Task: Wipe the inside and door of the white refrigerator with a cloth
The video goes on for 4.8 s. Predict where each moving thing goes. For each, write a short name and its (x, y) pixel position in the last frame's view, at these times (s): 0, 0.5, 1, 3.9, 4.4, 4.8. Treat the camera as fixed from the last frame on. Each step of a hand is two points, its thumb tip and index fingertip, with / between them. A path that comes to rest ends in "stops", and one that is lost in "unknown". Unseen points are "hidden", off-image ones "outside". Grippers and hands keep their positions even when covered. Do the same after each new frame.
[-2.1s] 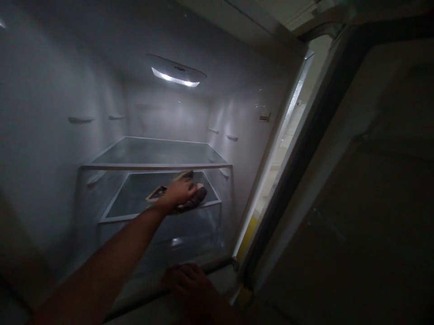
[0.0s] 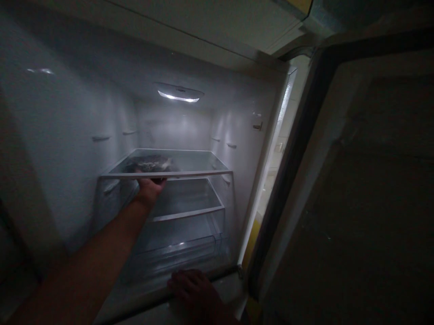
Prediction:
dark patterned cloth with light trim: hidden (192, 183) (167, 163) (179, 171) (213, 187) (163, 193)
right hand: (174, 311)/(169, 284) (173, 315)/(169, 284) (172, 304)/(169, 286) (171, 301)/(168, 285) (170, 301)/(169, 287) (173, 304)/(169, 284)

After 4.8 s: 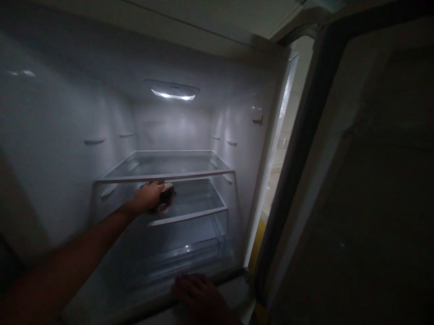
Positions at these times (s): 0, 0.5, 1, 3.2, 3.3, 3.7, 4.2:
dark patterned cloth with light trim: (163, 196) (204, 211) (170, 197) outside outside outside outside
left hand: (163, 197)/(168, 192) (209, 212)/(211, 206) (182, 191)/(178, 187) (171, 263)/(175, 259) (164, 266)/(158, 263) (132, 282)/(101, 321) outside
right hand: (177, 312)/(172, 292) outside/(172, 292) (176, 317)/(172, 293) unknown

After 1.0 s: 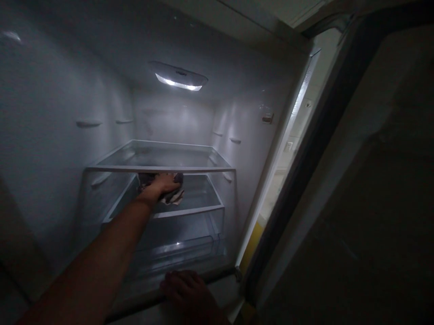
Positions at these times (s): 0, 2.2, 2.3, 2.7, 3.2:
dark patterned cloth with light trim: (166, 190) outside outside outside outside
left hand: (179, 184)/(175, 180) (166, 261)/(169, 255) (157, 263)/(151, 259) (121, 279)/(83, 319) outside

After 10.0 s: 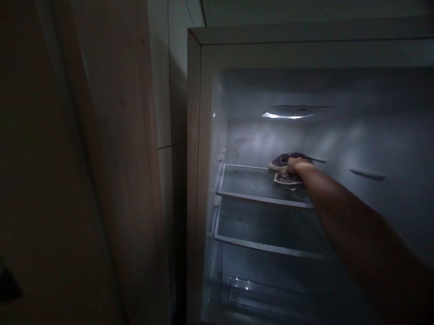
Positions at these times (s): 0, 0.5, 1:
dark patterned cloth with light trim: (288, 169) (243, 140) (294, 164)
right hand: (282, 157)/(288, 155) (244, 161)/(240, 152) (285, 167)/(291, 162)

